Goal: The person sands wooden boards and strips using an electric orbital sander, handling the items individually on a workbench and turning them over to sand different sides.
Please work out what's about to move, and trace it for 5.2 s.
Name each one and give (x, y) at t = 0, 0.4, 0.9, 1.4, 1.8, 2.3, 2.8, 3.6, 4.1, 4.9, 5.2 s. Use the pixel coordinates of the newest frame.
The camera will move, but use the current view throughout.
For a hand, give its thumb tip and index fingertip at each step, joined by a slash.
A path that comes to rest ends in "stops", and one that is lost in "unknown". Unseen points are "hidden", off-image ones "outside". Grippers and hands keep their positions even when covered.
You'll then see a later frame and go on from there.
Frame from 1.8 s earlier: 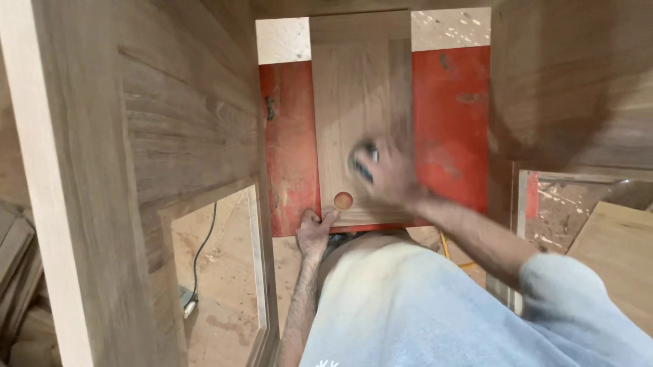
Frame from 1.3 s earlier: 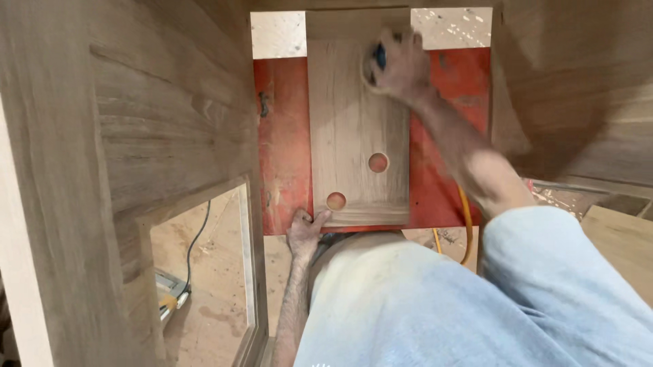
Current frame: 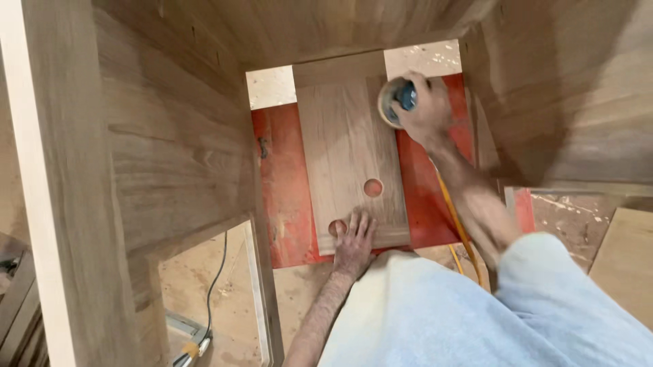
wooden board with two round holes: (351, 153) (354, 153) (360, 170) (323, 201) (352, 195) (357, 203) (371, 189) (379, 183) stops
blue orbital sander: (401, 100) (466, 175) (467, 187) (477, 188) (490, 189) (442, 190) (406, 169) (316, 193) (342, 161) (343, 155) (399, 98)
left hand: (372, 245)/(374, 220) (374, 245)/(373, 229) (374, 256)/(374, 247) (301, 294)/(279, 262) (311, 283)/(295, 254) (315, 280)/(295, 254) (318, 263)/(318, 264) (336, 266)/(330, 260) (335, 275)/(334, 268) stops
right hand: (392, 105)/(404, 78) (455, 181)/(478, 161) (458, 190)/(482, 172) (466, 191)/(495, 175) (478, 191)/(514, 177) (433, 192)/(457, 172) (406, 175)/(413, 153) (306, 202)/(304, 184) (335, 162)/(343, 146) (334, 161)/(338, 140) (386, 95)/(400, 76)

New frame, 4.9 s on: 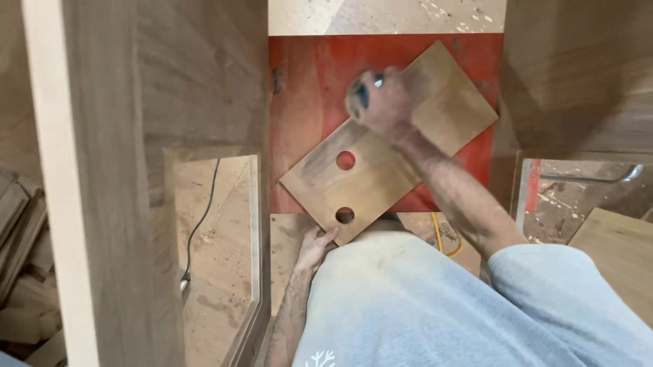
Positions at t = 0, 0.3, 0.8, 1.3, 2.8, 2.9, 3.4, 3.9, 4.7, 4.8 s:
blue orbital sander: (367, 98) (438, 46) (315, 157) (334, 127) (281, 176) (294, 165) (431, 45) (322, 149) (411, 67) (379, 99)
right hand: (357, 103)/(366, 81) (424, 40)/(445, 19) (308, 164)/(307, 147) (320, 135)/(328, 118) (275, 182)/(275, 169) (285, 171)/(286, 159) (416, 41)/(438, 21) (313, 150)/(313, 136) (401, 57)/(419, 42) (368, 98)/(382, 80)

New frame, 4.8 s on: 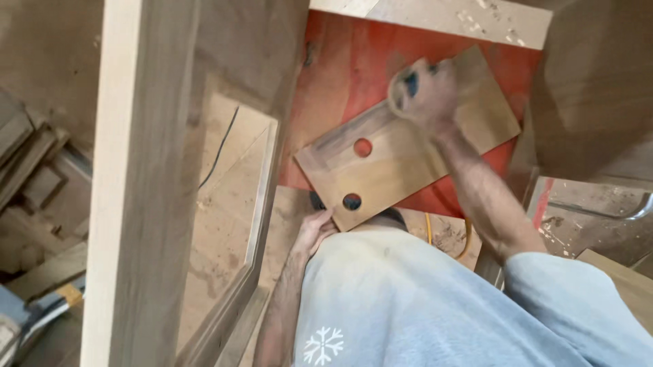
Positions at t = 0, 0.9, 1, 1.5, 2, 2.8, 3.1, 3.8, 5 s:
blue orbital sander: (411, 89) (482, 63) (499, 61) (327, 157) (406, 112) (305, 176) (380, 130) (373, 147) (395, 145)
left hand: (334, 211)/(338, 211) (339, 208)/(341, 210) (337, 208)/(340, 211) (340, 221)/(340, 212) (332, 208)/(337, 212) (282, 190)/(322, 193) (340, 203)/(341, 203) (345, 234)/(346, 213) (344, 214)/(346, 213)
right hand: (400, 86)/(418, 70) (473, 58)/(493, 46) (490, 52)/(513, 40) (315, 163)/(319, 149) (396, 112)/(412, 97) (298, 185)/(296, 170) (370, 142)/(377, 117) (363, 150)/(371, 134) (383, 155)/(386, 135)

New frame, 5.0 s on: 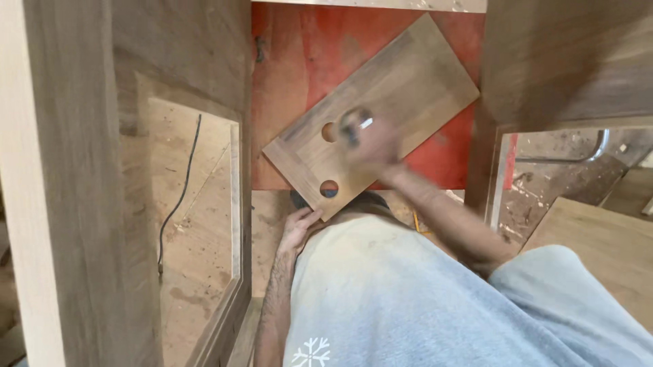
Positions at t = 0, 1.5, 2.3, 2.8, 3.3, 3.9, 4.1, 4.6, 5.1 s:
wooden board with two round holes: (373, 117) (369, 113) (374, 116) (386, 116) (376, 123) (353, 78) (356, 81) (355, 83) (361, 65)
blue orbital sander: (357, 129) (318, 200) (458, 110) (469, 143) (479, 136) (448, 131) (426, 125) (363, 139) (422, 29)
left hand: (321, 208)/(324, 207) (276, 202)/(314, 205) (316, 167)/(304, 164) (328, 118)/(310, 97) (326, 127)/(314, 102) (306, 112)/(284, 82) (305, 111)/(286, 83) (309, 108)/(281, 88) (322, 125)/(297, 104)
right hand: (347, 141)/(347, 122) (314, 211)/(308, 198) (447, 115)/(475, 96) (457, 148)/(485, 133) (465, 140)/(492, 127) (438, 134)/(465, 117) (416, 133)/(438, 111) (353, 154)/(359, 131) (413, 28)/(434, 6)

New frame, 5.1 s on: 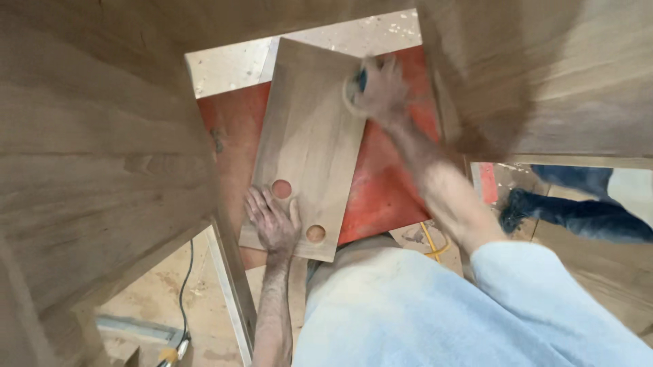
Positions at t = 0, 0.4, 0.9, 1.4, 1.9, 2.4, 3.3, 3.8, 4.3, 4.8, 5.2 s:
wooden board with two round holes: (310, 151) (303, 152) (294, 180) (294, 180) (294, 180) (294, 180) (294, 180) (308, 156) (310, 150) (310, 153) (308, 147)
blue orbital sander: (363, 90) (351, 116) (321, 247) (315, 233) (305, 270) (304, 234) (314, 207) (340, 131) (366, 78) (329, 210) (359, 64)
left hand: (293, 201)/(263, 190) (293, 201)/(261, 189) (271, 251)/(261, 250) (272, 278)/(273, 277) (274, 278)/(277, 276) (274, 280)/(277, 278) (280, 277)/(285, 274) (320, 244)/(313, 254) (321, 245)/(315, 248) (329, 253)/(322, 255) (329, 254)/(325, 257)
right hand: (354, 90)/(368, 66) (343, 117)/(351, 102) (315, 259)/(314, 248) (308, 247)/(307, 231) (298, 280)/(296, 270) (301, 247)/(296, 232) (307, 221)/(308, 201) (326, 138)/(332, 120) (353, 74)/(367, 59) (320, 218)/(316, 205) (349, 62)/(359, 44)

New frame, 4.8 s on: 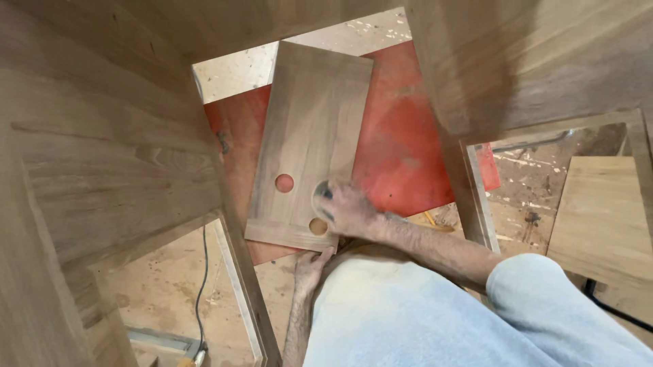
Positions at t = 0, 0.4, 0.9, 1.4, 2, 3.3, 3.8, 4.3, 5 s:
blue orbital sander: (331, 201) (352, 62) (327, 190) (317, 223) (339, 101) (282, 193) (264, 136) (253, 165) (278, 72)
left hand: (333, 245)/(328, 249) (334, 246)/(330, 251) (307, 263)/(304, 266) (306, 269)/(307, 270) (300, 266)/(304, 269) (300, 266)/(301, 266) (298, 271)/(300, 272) (313, 246)/(320, 250) (313, 246)/(318, 250)
right hand: (322, 209)/(318, 197) (343, 61)/(351, 43) (318, 197)/(318, 186) (314, 237)/(308, 224) (329, 101)/(338, 81) (279, 209)/(270, 187) (260, 153)/(255, 128) (255, 181)/(243, 155) (270, 76)/(273, 53)

